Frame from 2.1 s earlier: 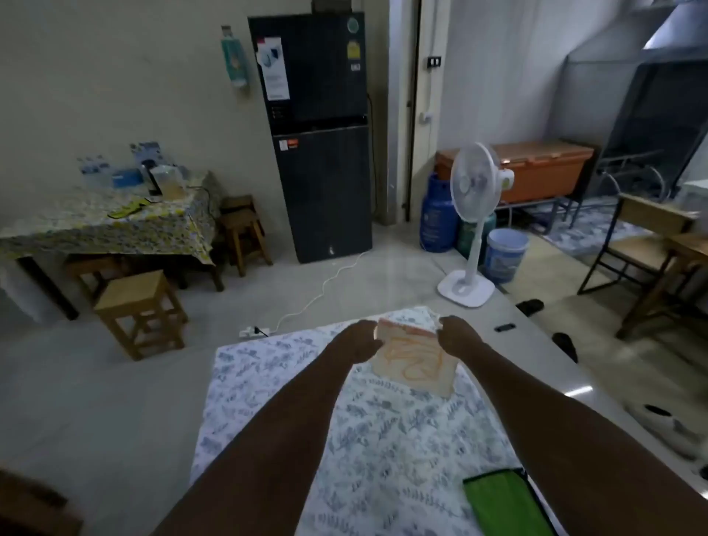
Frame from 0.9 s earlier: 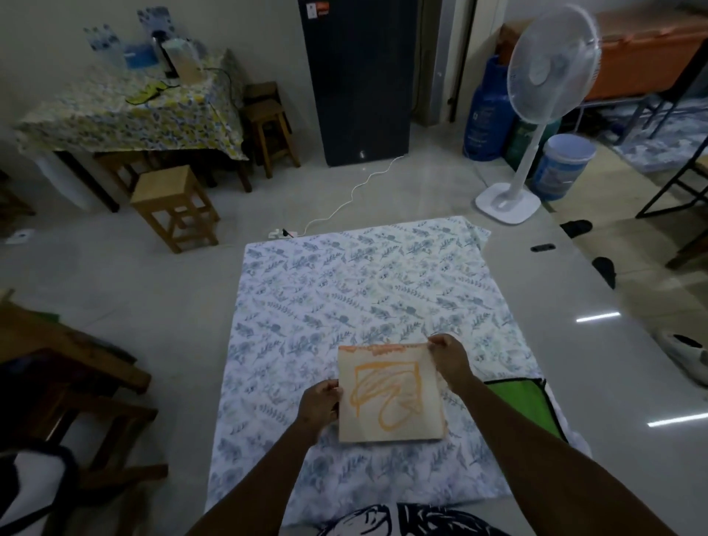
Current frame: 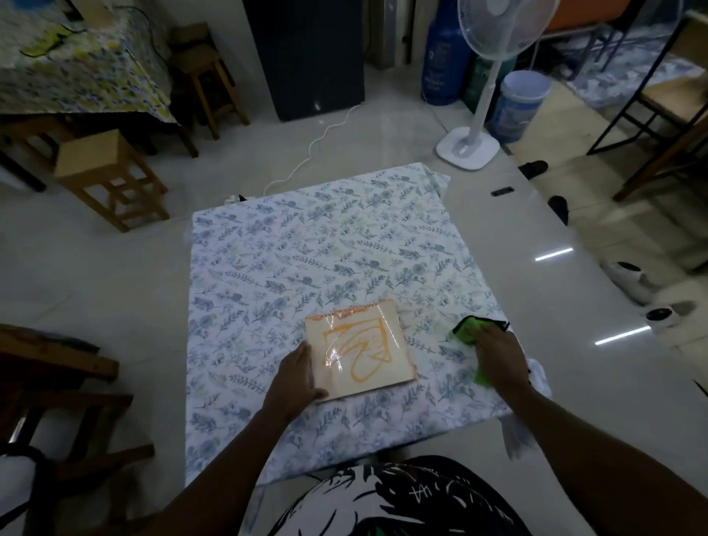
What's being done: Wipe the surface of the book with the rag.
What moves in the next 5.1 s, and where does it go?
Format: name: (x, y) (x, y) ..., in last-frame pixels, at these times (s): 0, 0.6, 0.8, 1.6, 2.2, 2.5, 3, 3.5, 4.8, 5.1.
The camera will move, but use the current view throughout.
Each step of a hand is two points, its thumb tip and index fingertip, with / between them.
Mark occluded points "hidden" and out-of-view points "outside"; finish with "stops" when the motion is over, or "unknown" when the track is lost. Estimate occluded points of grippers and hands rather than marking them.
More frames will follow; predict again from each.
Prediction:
green rag with black trim: (478, 340) (378, 338) (377, 355) (348, 378) (338, 360) (330, 372) (324, 375) (315, 365) (322, 392) (322, 367)
left hand: (331, 393)/(303, 345) (332, 404)/(307, 343) (331, 405)/(310, 344) (330, 404)/(308, 345) (331, 405)/(309, 346) (332, 405)/(297, 347) (331, 403)/(288, 347) stops
right hand: (483, 349)/(473, 331) (387, 358)/(374, 331) (398, 360)/(376, 335) (364, 393)/(342, 372) (356, 367)/(332, 345) (344, 387)/(323, 369) (341, 386)/(318, 370) (332, 380)/(311, 358) (333, 399)/(324, 388) (325, 370)/(322, 365)

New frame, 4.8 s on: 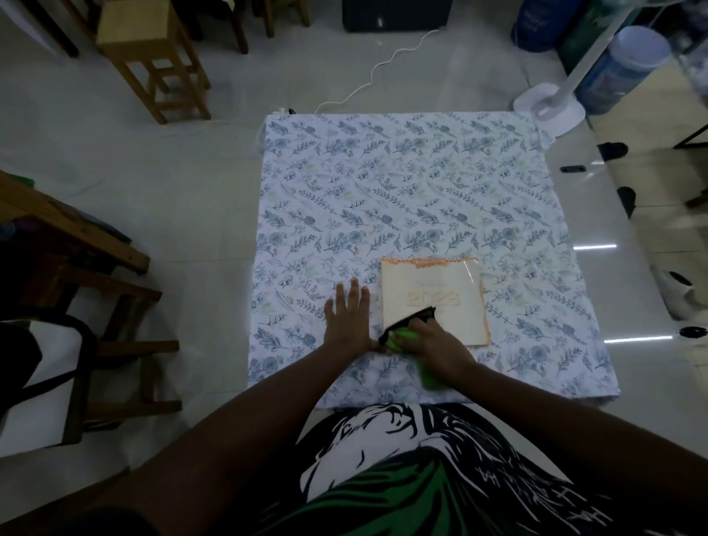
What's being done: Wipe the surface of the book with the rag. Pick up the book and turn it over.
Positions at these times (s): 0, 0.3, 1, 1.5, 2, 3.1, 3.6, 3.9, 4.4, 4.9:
cream book with orange edge: (434, 303) (434, 303) (434, 303) (434, 303) (434, 303) (436, 302) (433, 306) (436, 291) (436, 239) (413, 206)
green rag with black trim: (410, 340) (419, 317) (437, 290) (440, 295) (470, 326) (585, 307) (599, 323) stops
left hand: (390, 347)/(361, 287) (391, 349)/(362, 287) (391, 351)/(362, 287) (392, 352)/(362, 287) (389, 352)/(373, 286) (410, 320)/(386, 285) (393, 297)/(376, 289) (394, 278)/(382, 274) (392, 237)/(381, 212) (368, 202)/(353, 171)
right hand: (403, 347)/(392, 333) (399, 316)/(394, 310) (411, 297)/(396, 270) (414, 313)/(392, 285) (440, 334)/(417, 316) (508, 308)/(518, 285) (475, 293)/(478, 293) (484, 273)/(490, 272) (484, 236)/(492, 219) (461, 202)/(466, 185)

